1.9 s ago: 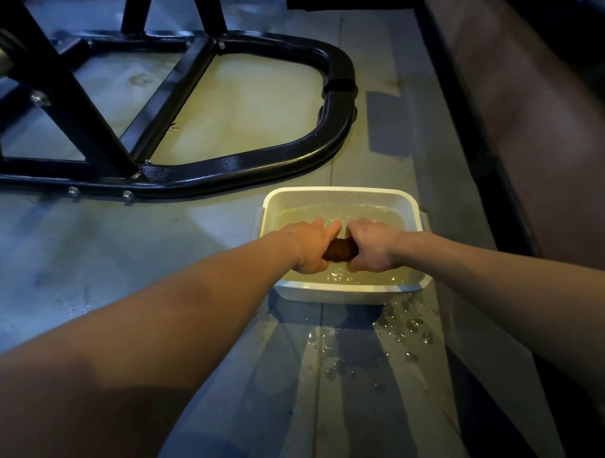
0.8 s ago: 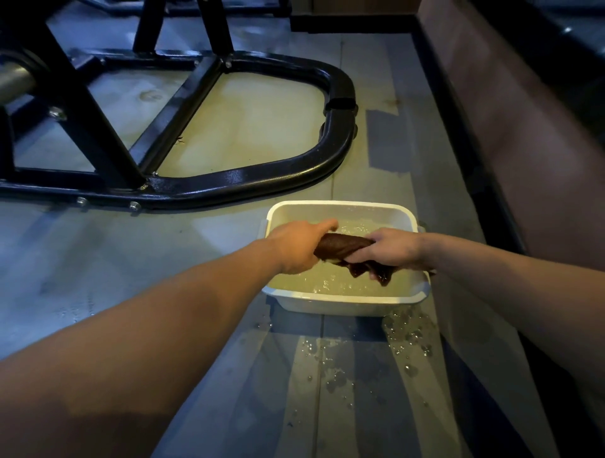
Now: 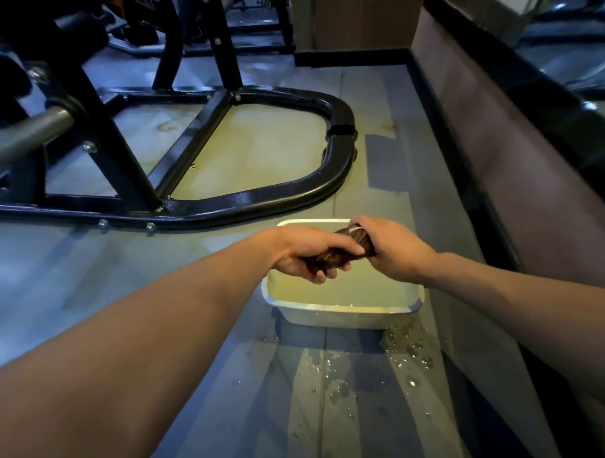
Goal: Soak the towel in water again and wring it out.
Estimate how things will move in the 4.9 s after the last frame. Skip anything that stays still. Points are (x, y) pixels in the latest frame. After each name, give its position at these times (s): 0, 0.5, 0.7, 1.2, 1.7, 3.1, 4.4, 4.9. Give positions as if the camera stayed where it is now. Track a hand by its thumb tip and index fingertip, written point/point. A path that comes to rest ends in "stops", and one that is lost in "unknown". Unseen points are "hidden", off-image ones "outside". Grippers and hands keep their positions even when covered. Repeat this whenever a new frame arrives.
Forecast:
brown towel: (340, 251) (353, 250) (341, 234) (344, 253) (334, 244) (329, 240) (344, 225) (333, 243)
left hand: (359, 256)/(354, 260) (350, 254)/(349, 246) (346, 229)/(345, 235) (338, 264)/(338, 252) (345, 247)/(334, 258) (350, 223)/(354, 247) (342, 235)/(331, 234) (351, 250)/(340, 258)
right hand: (357, 250)/(348, 233) (351, 272)/(358, 252) (352, 255)/(352, 206) (342, 274)/(354, 272) (342, 261)/(337, 205) (338, 254)/(329, 200) (339, 242)/(354, 198) (342, 242)/(338, 230)

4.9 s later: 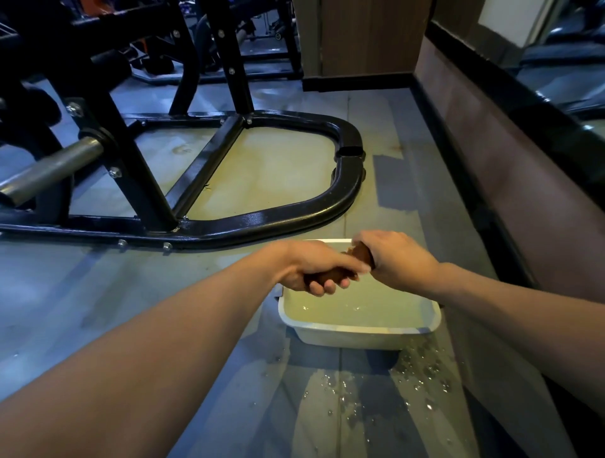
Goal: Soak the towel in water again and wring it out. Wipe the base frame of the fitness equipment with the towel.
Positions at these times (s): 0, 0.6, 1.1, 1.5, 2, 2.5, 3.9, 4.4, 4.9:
brown towel: (348, 263) (344, 256) (346, 250) (355, 251) (394, 238) outside hidden hidden hidden
left hand: (366, 271)/(355, 279) (338, 252)/(343, 235) (335, 251)/(334, 242) (354, 240)/(354, 254) (380, 253)/(377, 261) unknown
right hand: (356, 263)/(352, 251) (333, 284)/(339, 273) (334, 275)/(345, 271) (365, 253)/(376, 220) (398, 220)/(380, 231) outside unknown

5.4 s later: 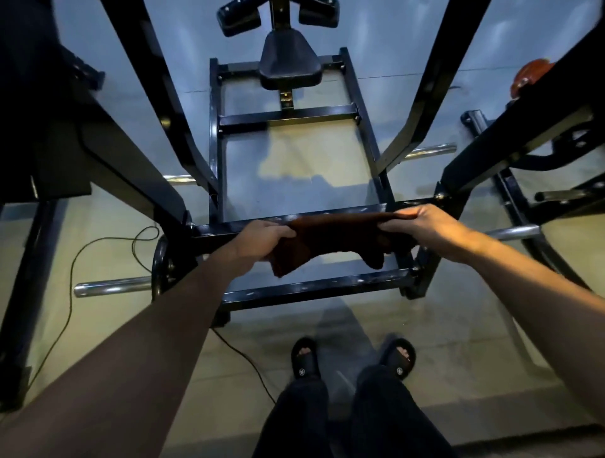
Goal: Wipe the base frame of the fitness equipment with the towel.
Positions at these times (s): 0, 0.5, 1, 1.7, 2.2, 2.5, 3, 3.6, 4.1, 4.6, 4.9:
brown towel: (336, 236) (342, 236) (368, 234) (367, 237) (384, 222) (430, 210) (418, 204) (415, 208) (408, 202) (398, 212) (401, 207)
left hand: (293, 233)/(295, 236) (346, 229)/(348, 238) (354, 230)/(363, 233) (360, 227)/(364, 225) (375, 216)/(376, 225) (361, 229)/(342, 199) (354, 227)/(339, 215) stops
right hand: (381, 225)/(378, 225) (338, 254)/(335, 244) (376, 211)/(371, 216) (376, 225)/(381, 212) (379, 218)/(386, 212) (426, 212)/(435, 203) (415, 199)/(425, 194) (411, 205)/(412, 198) (407, 198)/(405, 200) (395, 211)/(395, 204) (399, 203)/(399, 198)

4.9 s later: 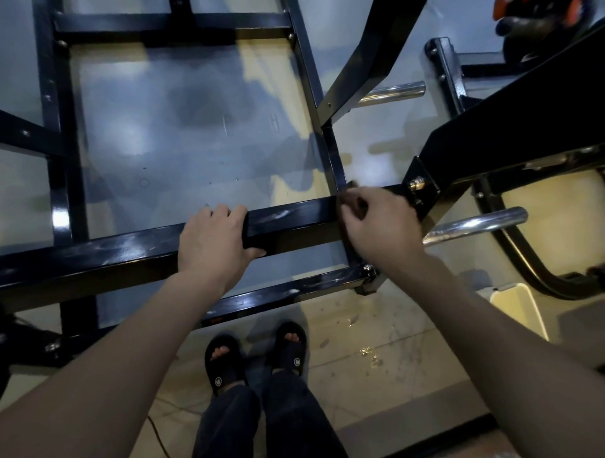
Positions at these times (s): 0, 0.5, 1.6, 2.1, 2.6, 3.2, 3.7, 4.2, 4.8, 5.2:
brown towel: (353, 208) (384, 214) (387, 198) (350, 215) (344, 226) (311, 226) (315, 230) (316, 221) (274, 243) (270, 244)
left hand: (269, 243)/(241, 220) (269, 243)/(240, 222) (271, 245)/(243, 218) (267, 244)/(241, 219) (266, 244)/(240, 220) (266, 244)/(240, 220) (264, 244)/(239, 218) (239, 257)/(206, 221) (222, 256)/(193, 230) (223, 256)/(194, 229)
right hand: (348, 203)/(350, 190) (376, 211)/(378, 193) (396, 190)/(397, 187) (348, 208)/(346, 198) (339, 221)/(338, 201) (306, 216)/(306, 201) (308, 227)/(316, 210) (312, 207)/(321, 196) (265, 237)/(262, 219) (262, 239)/(259, 219)

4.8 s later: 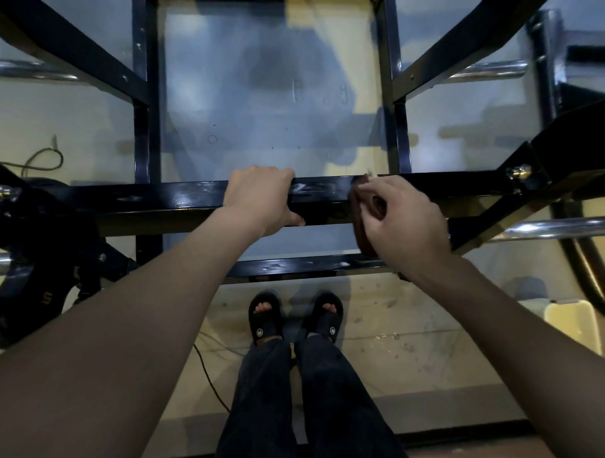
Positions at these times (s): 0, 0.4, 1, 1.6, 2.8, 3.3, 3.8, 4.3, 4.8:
brown towel: (367, 210) (362, 210) (342, 203) (369, 207) (344, 203) (296, 202) (306, 220) (311, 201) (274, 210)
left hand: (308, 216)/(284, 187) (308, 216)/(285, 186) (307, 214)/(284, 186) (307, 215)/(283, 186) (281, 216)/(245, 189) (278, 213)/(246, 190) (278, 214)/(246, 182) (278, 215)/(245, 187) (266, 211)/(246, 187)
right hand: (361, 202)/(358, 185) (358, 204)/(354, 185) (341, 188)/(339, 176) (368, 196)/(366, 180) (344, 188)/(342, 178) (296, 189)/(294, 184) (302, 209)/(298, 191) (316, 186)/(314, 187) (269, 203)/(265, 189)

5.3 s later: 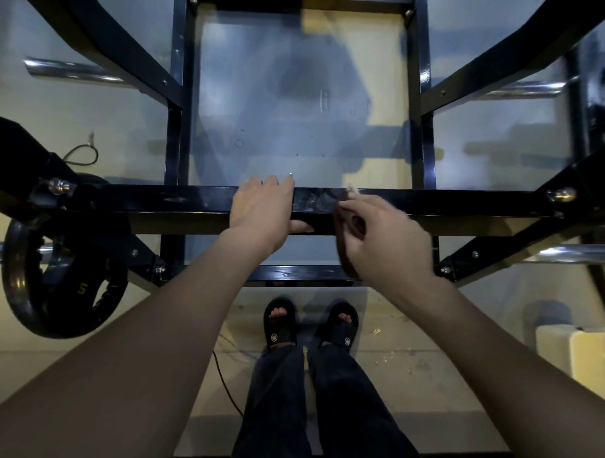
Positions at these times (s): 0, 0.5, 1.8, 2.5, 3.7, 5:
brown towel: (348, 229) (352, 214) (343, 229) (381, 229) (468, 222) (472, 252)
left hand: (313, 223)/(285, 190) (313, 224)/(285, 193) (313, 223)/(284, 191) (320, 225)/(284, 197) (375, 220)/(342, 196) (436, 226)/(458, 261)
right hand: (344, 222)/(338, 200) (359, 199)/(355, 198) (337, 223)/(333, 202) (376, 219)/(371, 198) (473, 209)/(470, 190) (505, 231)/(465, 222)

